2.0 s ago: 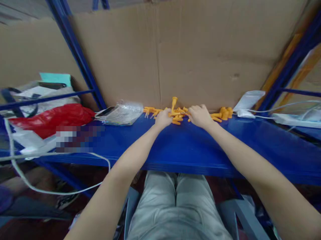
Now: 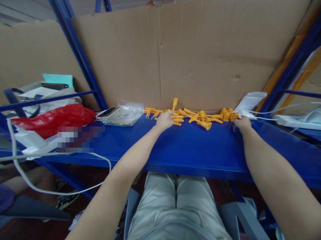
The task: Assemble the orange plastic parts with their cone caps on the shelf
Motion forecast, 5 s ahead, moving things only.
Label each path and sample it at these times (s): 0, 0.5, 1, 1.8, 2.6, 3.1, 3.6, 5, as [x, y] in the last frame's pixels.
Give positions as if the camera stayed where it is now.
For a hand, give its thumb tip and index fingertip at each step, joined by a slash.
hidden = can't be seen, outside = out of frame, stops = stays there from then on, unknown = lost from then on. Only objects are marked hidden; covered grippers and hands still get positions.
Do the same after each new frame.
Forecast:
orange T-handle corkscrew: [174, 116] [174, 117] [180, 120] [188, 107] [186, 108] [185, 104] [156, 105] [151, 112]
left hand: [170, 119]/[173, 117] [171, 120]/[174, 117] [175, 122]/[178, 122] [190, 124]/[190, 124] [193, 123]/[192, 125] [189, 119]/[189, 122] [159, 112]/[159, 113] [155, 112]/[155, 109]

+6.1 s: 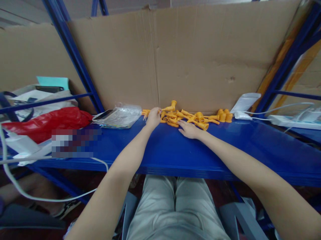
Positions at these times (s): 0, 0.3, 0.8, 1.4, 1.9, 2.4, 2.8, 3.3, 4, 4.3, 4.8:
left hand: [159, 112]/[162, 112] [167, 112]/[170, 114] [180, 114]/[183, 114] [174, 124]/[180, 120] [174, 118]/[177, 118] [177, 119]/[181, 118] [178, 121]/[180, 122] stops
right hand: [179, 129]/[176, 121] [183, 124]/[183, 111] [188, 121]/[186, 117] [191, 121]/[186, 115] [189, 109]/[185, 114] [184, 106]/[188, 116] [185, 112]/[190, 116] [184, 111]/[188, 116] [180, 124]/[187, 124] [186, 121]/[187, 122] [187, 118]/[188, 118]

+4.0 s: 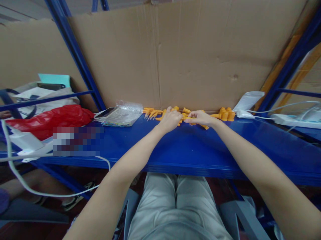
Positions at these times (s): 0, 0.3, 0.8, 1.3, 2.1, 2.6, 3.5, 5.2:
orange cone cap: [188, 119] [188, 119] [188, 117] [187, 119] [186, 121] [186, 118] [186, 113] [230, 120]
orange T-handle corkscrew: [181, 119] [183, 118] [183, 118] [182, 119] [180, 122] [179, 122] [174, 113] [171, 115]
left hand: [179, 118]/[180, 121] [182, 117]/[183, 120] [180, 118]/[182, 120] [180, 120]/[180, 121] [180, 125]/[179, 128] [183, 128]/[177, 129] [173, 114]/[175, 111] [173, 117]/[173, 112]
right hand: [181, 122]/[188, 122] [187, 119]/[188, 121] [189, 116]/[189, 117] [187, 120]/[188, 119] [187, 120]/[186, 121] [185, 120]/[184, 119] [185, 115]/[185, 111] [228, 118]/[230, 118]

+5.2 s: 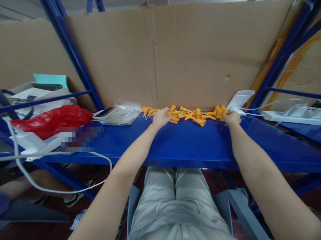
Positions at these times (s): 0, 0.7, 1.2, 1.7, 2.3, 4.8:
orange T-handle corkscrew: [169, 113] [169, 114] [170, 114] [175, 113] [188, 103] [150, 113]
left hand: [171, 115]/[170, 111] [171, 116]/[171, 111] [171, 116]/[172, 112] [173, 115]/[179, 110] [186, 119]/[186, 115] [153, 111]/[151, 109]

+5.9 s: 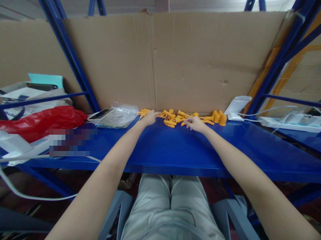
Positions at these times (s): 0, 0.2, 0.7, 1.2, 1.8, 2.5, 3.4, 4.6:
orange cone cap: hidden hidden [168, 110] [186, 116] [188, 114] [183, 115] stops
orange T-handle corkscrew: [161, 115] [163, 116] [165, 104] [183, 111] [176, 119] [169, 114] [171, 116] [171, 117]
left hand: [157, 116]/[160, 115] [158, 116]/[163, 116] [161, 103]/[165, 104] [181, 109]/[183, 111] [179, 121]/[179, 116] [170, 116]/[171, 111] [172, 118]/[173, 113] [172, 120]/[173, 114]
right hand: [181, 123]/[184, 125] [183, 123]/[184, 125] [185, 121]/[184, 123] [182, 118]/[181, 117] [192, 113]/[185, 109] [182, 116]/[179, 112] [181, 118]/[178, 114] [182, 119]/[180, 114]

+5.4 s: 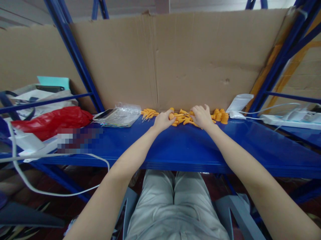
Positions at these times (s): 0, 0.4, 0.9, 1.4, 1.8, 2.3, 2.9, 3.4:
orange cone cap: [192, 113] [215, 105] [223, 120] [221, 121] [219, 119] stops
orange T-handle corkscrew: [172, 116] [171, 116] [171, 116] [172, 116] [172, 116] [176, 118] [185, 108] [187, 108]
left hand: [174, 118]/[173, 113] [174, 118]/[173, 113] [174, 118]/[173, 113] [174, 118]/[173, 114] [174, 118]/[174, 114] [175, 121]/[178, 116] [180, 118]/[183, 112] [188, 125]/[188, 125]
right hand: [191, 114]/[189, 112] [211, 106]/[213, 105] [221, 117]/[223, 117] [222, 118]/[220, 120] [219, 117]/[219, 114] [180, 120]/[182, 125] [181, 117]/[187, 119] [181, 113]/[187, 117]

